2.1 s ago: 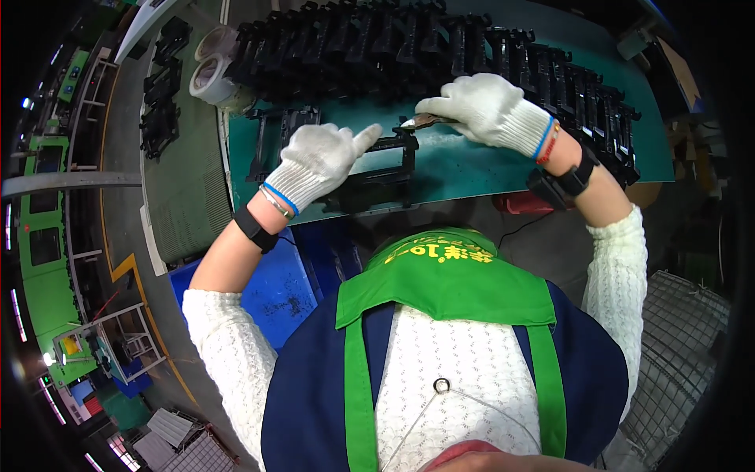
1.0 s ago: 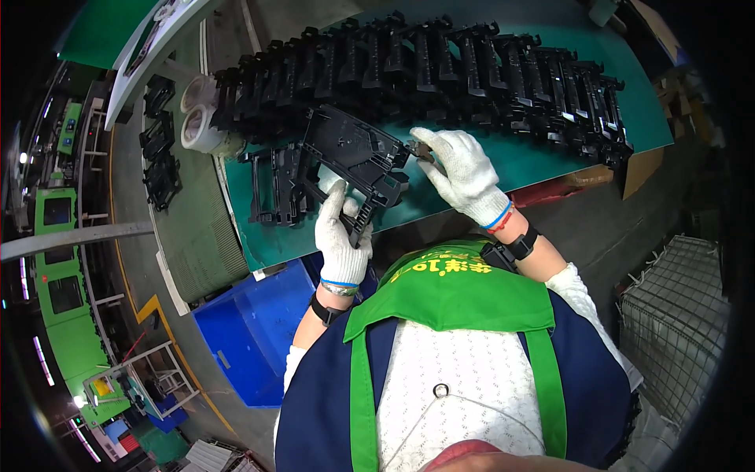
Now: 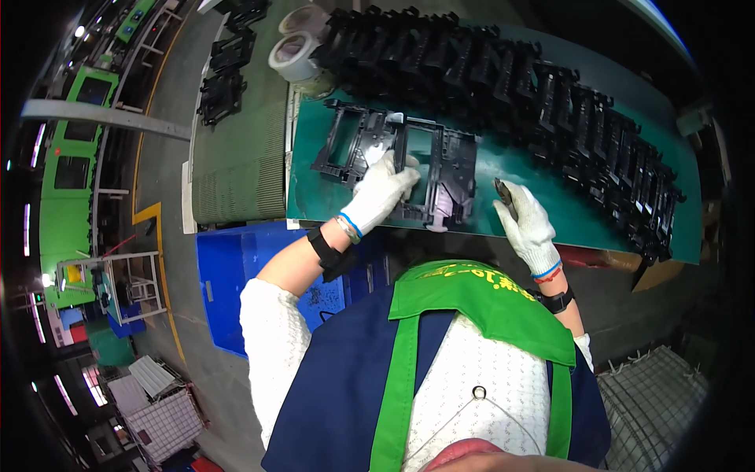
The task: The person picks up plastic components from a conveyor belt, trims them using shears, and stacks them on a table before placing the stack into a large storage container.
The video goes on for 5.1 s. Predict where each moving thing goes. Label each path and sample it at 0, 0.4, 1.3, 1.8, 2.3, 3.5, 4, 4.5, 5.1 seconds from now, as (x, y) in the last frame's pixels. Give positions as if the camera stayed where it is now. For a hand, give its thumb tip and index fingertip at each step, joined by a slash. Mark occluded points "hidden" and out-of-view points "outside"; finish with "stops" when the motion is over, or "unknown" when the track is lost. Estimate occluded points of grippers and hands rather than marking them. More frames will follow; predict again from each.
metal trimming shears: (505, 195) (465, 181) (418, 156) (439, 167) (448, 171) (424, 166) (415, 171) (426, 174) (417, 164)
black plastic component: (432, 175) (384, 149) (358, 140) stops
black plastic component: (221, 98) (221, 98) (221, 98) (226, 104) (232, 103) (234, 172) (242, 214) (204, 199) (346, 174)
black plastic component: hidden hidden hidden (222, 98) (223, 97) (242, 159) (244, 201) (200, 193) (375, 179)
left hand: (416, 172)/(414, 164) (374, 145)/(370, 144) (245, 140)/(249, 139) (226, 111)/(232, 113) (229, 105)/(232, 112) (217, 189)/(223, 176) (211, 231)/(211, 216) (163, 243)/(168, 240) (314, 220)/(318, 218)
right hand: (498, 204)/(501, 185) (464, 196)/(465, 176) (416, 166)/(408, 141) (442, 178)/(432, 154) (448, 181)/(443, 158) (424, 174)/(424, 158) (418, 184)/(417, 169) (418, 184)/(410, 160) (394, 180)/(396, 163)

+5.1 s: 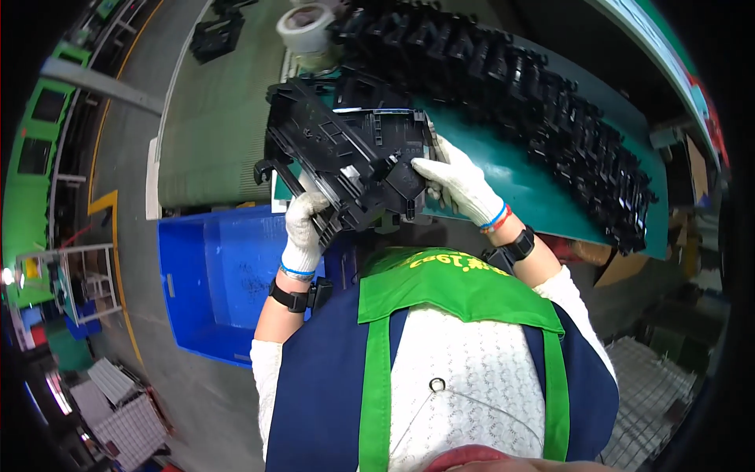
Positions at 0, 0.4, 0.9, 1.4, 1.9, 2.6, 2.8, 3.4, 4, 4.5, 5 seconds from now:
metal trimming shears: (436, 147) (498, 166) (515, 175) (478, 148) (507, 182) (529, 210) (525, 208) (533, 198) (554, 157) (565, 180) (551, 233)
black plastic component: (330, 159) (321, 129) (356, 132) (275, 137) (384, 123) stops
black plastic component: (389, 159) (443, 157) (471, 167) (427, 152) (409, 168) (477, 189) (476, 188) (479, 187) (490, 160) (504, 168) (488, 191)
left hand: (314, 199)/(319, 197) (309, 159)/(317, 132) (343, 148)/(347, 129) (270, 161)/(271, 138) (375, 176)/(382, 154) (456, 177)/(454, 171) (453, 173)/(449, 166) (461, 175)/(457, 170) (496, 174)/(487, 157) (510, 197)/(501, 163) (508, 223)/(508, 185)
right hand: (415, 161)/(410, 145) (479, 165)/(475, 158) (500, 177)/(499, 173) (460, 153)/(459, 146) (493, 178)/(486, 168) (522, 222)/(527, 206) (521, 221)/(524, 204) (525, 212)/(531, 201) (535, 174)/(544, 159) (545, 195)/(550, 192) (530, 222)/(519, 223)

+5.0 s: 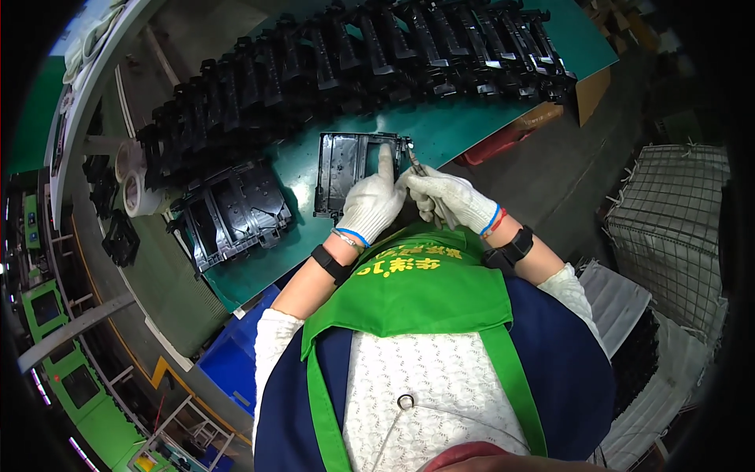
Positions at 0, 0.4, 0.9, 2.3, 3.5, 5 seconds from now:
metal trimming shears: (425, 179) (421, 173) (416, 169) (409, 186) (363, 176) (363, 176)
black plastic component: (360, 175) (358, 175) (357, 174) (347, 180) (271, 208) (286, 169)
left hand: (401, 185)/(376, 148) (402, 184)/(377, 148) (402, 183)/(379, 146) (381, 187)/(353, 144) (260, 220)/(241, 193) (471, 58)/(413, 38)
right hand: (410, 175)/(404, 181) (406, 171)/(404, 176) (400, 165)/(401, 171) (403, 224)/(398, 201) (409, 169)/(410, 146) (511, 38)/(519, 36)

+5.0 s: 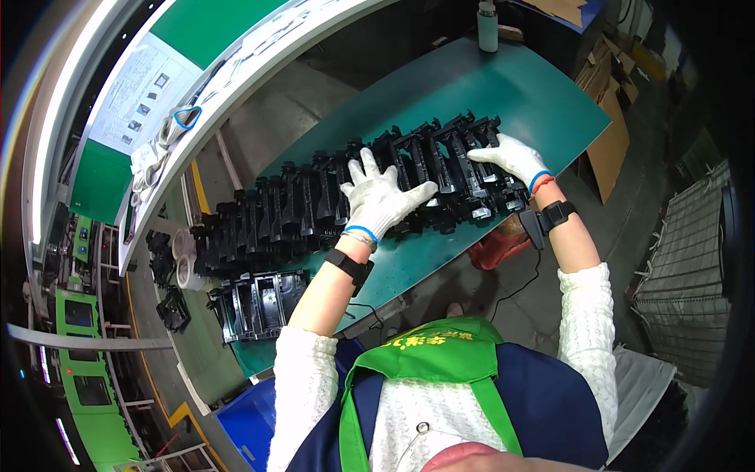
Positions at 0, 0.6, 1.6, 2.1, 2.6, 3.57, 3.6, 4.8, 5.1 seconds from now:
stack of black plastic components: (454, 171) (441, 176) (440, 169) (437, 170) (423, 166) (430, 175) (422, 174) (433, 166) (432, 162)
left hand: (427, 191)/(385, 176) (389, 181)/(353, 164) (358, 163)/(359, 174) (378, 163)/(384, 167) (355, 165)/(375, 173) (353, 185)/(358, 188) (351, 187)/(355, 190) (374, 176)/(372, 178) (390, 164)/(394, 170)
right hand: (473, 154)/(491, 144) (475, 153)/(489, 142) (503, 140)/(509, 142) (493, 139)/(491, 144) (459, 133)/(465, 136) (471, 145)/(481, 155) (468, 146)/(480, 156) (469, 142)/(476, 151) (469, 144)/(471, 155)

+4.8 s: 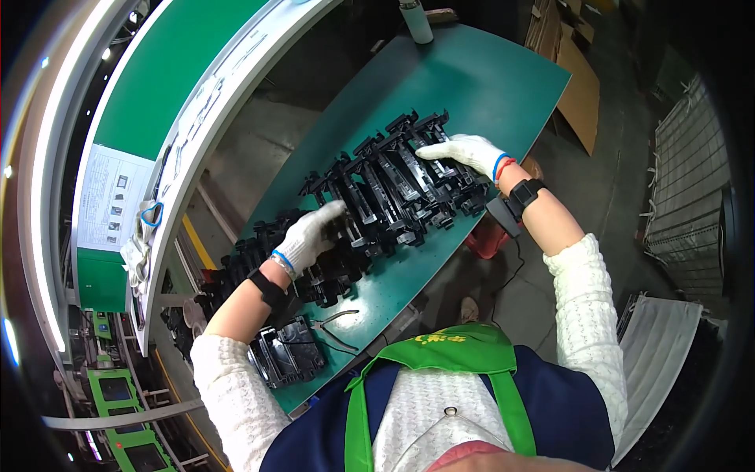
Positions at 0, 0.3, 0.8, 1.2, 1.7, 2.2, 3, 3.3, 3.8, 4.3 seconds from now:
stack of black plastic components: (395, 189) (393, 186) (397, 194) (390, 194) (428, 221) (557, 362) (607, 431) (613, 425) (615, 422) (611, 416)
left hand: (342, 214)/(343, 214) (354, 198)/(361, 201) (359, 202)/(366, 206) (353, 203)/(360, 206) (379, 229)/(383, 224) (550, 324)/(554, 312) (623, 414)/(619, 410) (630, 403)/(625, 402) (630, 399)/(625, 397) (629, 397)/(626, 396)
right hand: (423, 155)/(437, 159) (423, 158)/(432, 165) (423, 166)/(434, 173) (416, 165)/(421, 164) (462, 217)/(490, 201) (572, 390)/(578, 374) (596, 454)/(593, 449) (607, 448)/(602, 442) (612, 445)/(604, 438) (597, 452)/(589, 448)

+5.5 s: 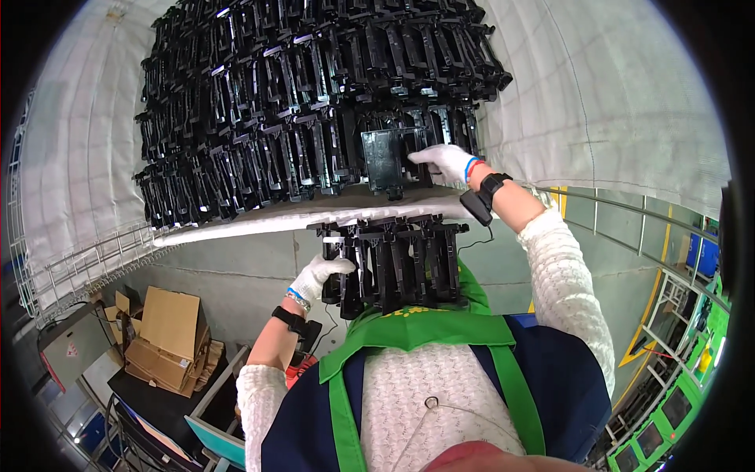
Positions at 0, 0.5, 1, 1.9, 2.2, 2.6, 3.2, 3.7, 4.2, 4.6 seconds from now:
stack of black plastic components: (392, 262) (393, 264) (390, 265) (392, 264) (392, 264) (394, 263) (395, 260) (397, 269) (436, 211) (451, 149)
black plastic component: (393, 159) (396, 163) (388, 146) (360, 148) (358, 147) (368, 146) (368, 146) (368, 146) hidden hidden
left hand: (351, 267)/(351, 261) (351, 267)/(352, 263) (351, 267)/(353, 262) (351, 268)/(355, 261) (351, 266)/(355, 260) (354, 267)/(355, 261) (349, 260)/(357, 254) (356, 270)/(363, 264) (377, 214)/(374, 195) (416, 140)/(414, 135)
right hand: (416, 154)/(427, 162) (417, 166)/(420, 173) (385, 173)/(394, 169) (349, 170)/(361, 161) (348, 163)/(356, 159) (379, 156)/(390, 141) (431, 258)/(438, 240) (431, 264)/(431, 256) (496, 212)/(489, 196) (505, 146)/(498, 139)

